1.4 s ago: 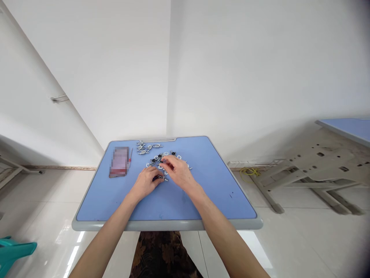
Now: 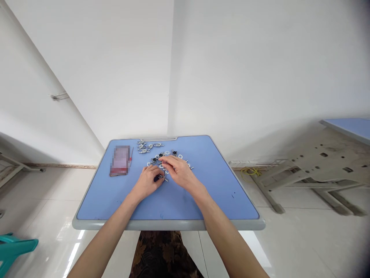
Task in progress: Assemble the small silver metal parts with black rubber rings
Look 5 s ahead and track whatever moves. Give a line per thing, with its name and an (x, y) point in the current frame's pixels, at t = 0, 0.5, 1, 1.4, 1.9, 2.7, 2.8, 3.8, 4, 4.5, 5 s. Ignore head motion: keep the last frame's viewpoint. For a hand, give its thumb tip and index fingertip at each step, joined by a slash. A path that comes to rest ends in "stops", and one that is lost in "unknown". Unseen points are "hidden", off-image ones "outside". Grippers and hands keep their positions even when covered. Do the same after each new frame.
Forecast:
right hand: (166, 163)/(158, 160) (164, 164)/(162, 162) (161, 167)/(156, 167) (161, 167)/(157, 167) (161, 168)/(157, 169) (158, 168)/(152, 166) (157, 167)/(152, 166) (160, 165)/(156, 166) (156, 167)/(156, 170) (160, 166)/(151, 162) (158, 167)/(155, 168)

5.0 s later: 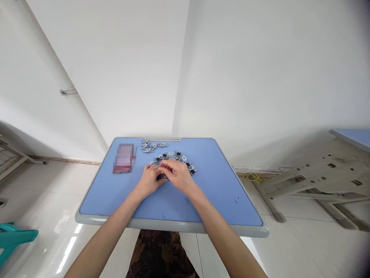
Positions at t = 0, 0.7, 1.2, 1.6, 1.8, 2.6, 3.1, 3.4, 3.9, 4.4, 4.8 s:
small thin hand tool: (162, 166) (168, 159) (166, 163) (165, 164) (165, 163) (163, 166) (162, 166) (163, 164) (166, 162) stops
right hand: (162, 167)/(159, 168) (171, 160)/(165, 157) (169, 163)/(164, 164) (167, 164)/(162, 165) (166, 163)/(162, 165) (165, 166)/(160, 166) (165, 167)/(159, 168) (160, 170)/(154, 172) (160, 165)/(156, 167) (173, 159)/(168, 160) (170, 162)/(166, 165)

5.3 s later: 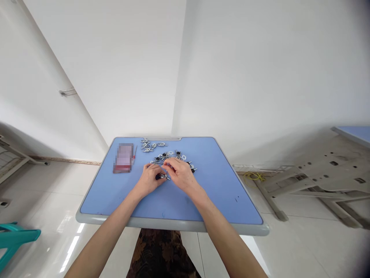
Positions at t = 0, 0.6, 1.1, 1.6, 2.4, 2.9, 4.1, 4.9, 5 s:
silver metal assembly with black rubber ring: (163, 176) (162, 175) (161, 175) (161, 175) (159, 176) (159, 176) (159, 172) (145, 155) (146, 153)
small thin hand tool: (164, 166) (162, 167) (162, 167) (162, 167) hidden hidden (182, 154) (194, 149) (194, 149)
left hand: (165, 178)/(165, 177) (165, 177)/(166, 175) (164, 177)/(165, 176) (165, 177)/(165, 177) (165, 177)/(165, 176) (163, 177)/(165, 176) (163, 174)/(163, 173) (146, 157)/(146, 156) (147, 156)/(146, 154)
right hand: (165, 165)/(163, 168) (164, 166)/(161, 168) (164, 166)/(160, 169) (165, 166)/(162, 169) (160, 168)/(158, 171) (158, 170)/(153, 167) (186, 152)/(184, 150) (198, 147)/(198, 147) (198, 147)/(198, 146)

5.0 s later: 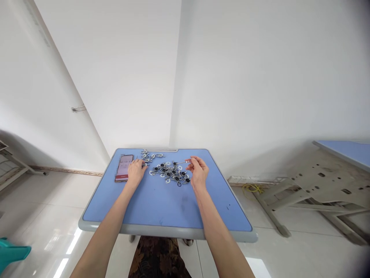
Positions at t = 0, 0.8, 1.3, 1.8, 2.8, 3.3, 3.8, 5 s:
silver metal body with black rubber ring: hidden hidden (159, 173) (157, 169) (155, 190) (157, 193) stops
small thin hand tool: (188, 160) (189, 161) (189, 161) (182, 163) (183, 163) (179, 164) (177, 164) hidden
left hand: (146, 166)/(145, 164) (151, 174)/(155, 169) (154, 179)/(161, 177) (153, 175)/(162, 166) (156, 192)/(161, 187) (147, 190)/(154, 184) (155, 196)/(161, 190) (147, 186)/(155, 178)
right hand: (192, 158)/(192, 158) (191, 159)/(191, 158) (191, 160)/(190, 158) (182, 161)/(181, 162) (183, 161)/(181, 162) (179, 163)/(177, 164) (178, 164)/(176, 165) (166, 177)/(162, 174)

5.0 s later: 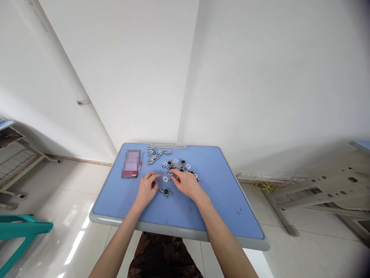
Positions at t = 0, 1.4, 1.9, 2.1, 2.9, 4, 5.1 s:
silver metal cover plate: hidden hidden (172, 178) (174, 176) (170, 190) (168, 192) (168, 193)
left hand: (154, 184)/(161, 177) (159, 175)/(166, 173) (158, 174)/(165, 172) (158, 173)/(164, 171) (157, 173)/(164, 171) (166, 194)/(170, 192) (156, 168)/(161, 165)
right hand: (174, 177)/(169, 173) (175, 177)/(170, 177) (176, 177)/(172, 177) (175, 175)/(173, 177) (174, 191)/(174, 193) (171, 194)/(175, 200) (180, 181)/(176, 182)

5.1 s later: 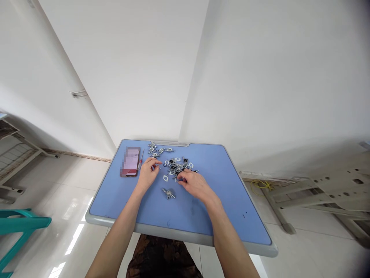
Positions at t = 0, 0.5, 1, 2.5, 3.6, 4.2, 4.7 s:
left hand: (156, 166)/(162, 164) (164, 172)/(169, 171) (156, 167)/(164, 165) (172, 181)/(171, 185) (168, 184)/(169, 188) (167, 194)/(169, 191) (168, 196)/(168, 192)
right hand: (181, 181)/(178, 181) (177, 184)/(176, 186) (177, 184)/(177, 187) (176, 181)/(175, 184) (172, 188)/(172, 192) (176, 191)/(175, 194) (176, 194)/(176, 197)

